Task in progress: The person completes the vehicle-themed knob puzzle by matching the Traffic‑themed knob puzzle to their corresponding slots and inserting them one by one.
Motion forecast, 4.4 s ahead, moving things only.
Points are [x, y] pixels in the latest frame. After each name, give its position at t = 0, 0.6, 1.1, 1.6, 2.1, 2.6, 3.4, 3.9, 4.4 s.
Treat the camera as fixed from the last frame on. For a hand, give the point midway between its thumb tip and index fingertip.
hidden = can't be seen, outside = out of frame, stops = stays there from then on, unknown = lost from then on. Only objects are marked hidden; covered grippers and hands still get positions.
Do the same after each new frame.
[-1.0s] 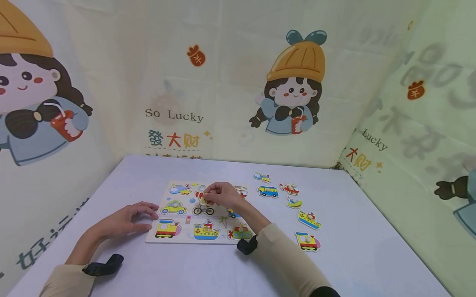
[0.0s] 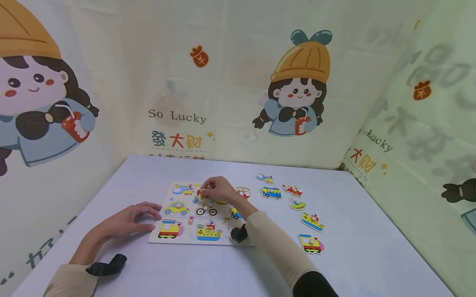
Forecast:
right hand: [199, 193] [200, 193] [200, 194] [203, 192] [213, 188] [226, 187] [246, 190] [261, 191] [270, 192]

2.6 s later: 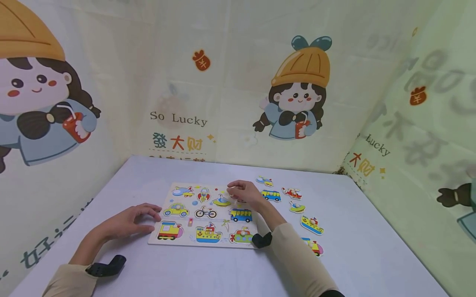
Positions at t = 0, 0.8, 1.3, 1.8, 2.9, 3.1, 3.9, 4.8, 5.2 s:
blue and yellow bus puzzle piece: [271, 196] [271, 196] [271, 196] [271, 196] [268, 195] [268, 195] [267, 197] [259, 204] [250, 210]
right hand: [226, 190] [246, 192] [260, 194] [270, 195] [270, 195] [270, 196] [269, 197] [258, 204] [250, 209]

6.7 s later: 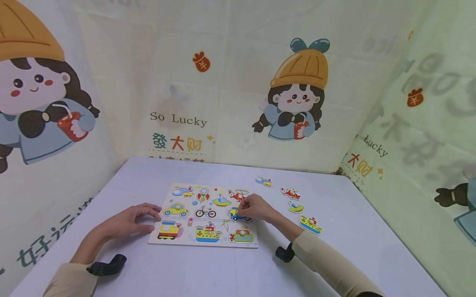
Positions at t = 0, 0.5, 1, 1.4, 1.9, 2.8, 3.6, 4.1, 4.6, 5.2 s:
yellow and blue ship puzzle piece: [311, 224] [311, 224] [311, 224] [311, 224] [311, 224] [311, 224] [311, 224] [307, 224] [306, 224] [301, 221]
right hand: [237, 216] [237, 216] [244, 209] [251, 211] [265, 209] [295, 212] [311, 219] [311, 225] [311, 224] [304, 220]

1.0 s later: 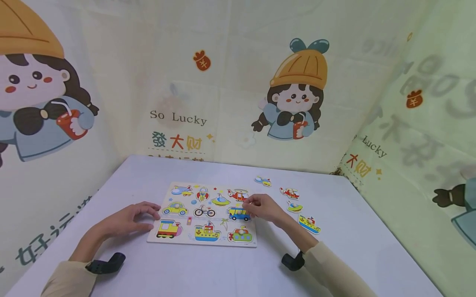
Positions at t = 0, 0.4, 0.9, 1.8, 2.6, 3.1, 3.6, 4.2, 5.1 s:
yellow and blue ship puzzle piece: [309, 224] [309, 224] [309, 224] [309, 224] [309, 224] [307, 224] [306, 224] [300, 221] [279, 221]
right hand: [243, 209] [251, 210] [265, 208] [294, 211] [310, 218] [309, 224] [310, 224] [303, 220] [280, 219]

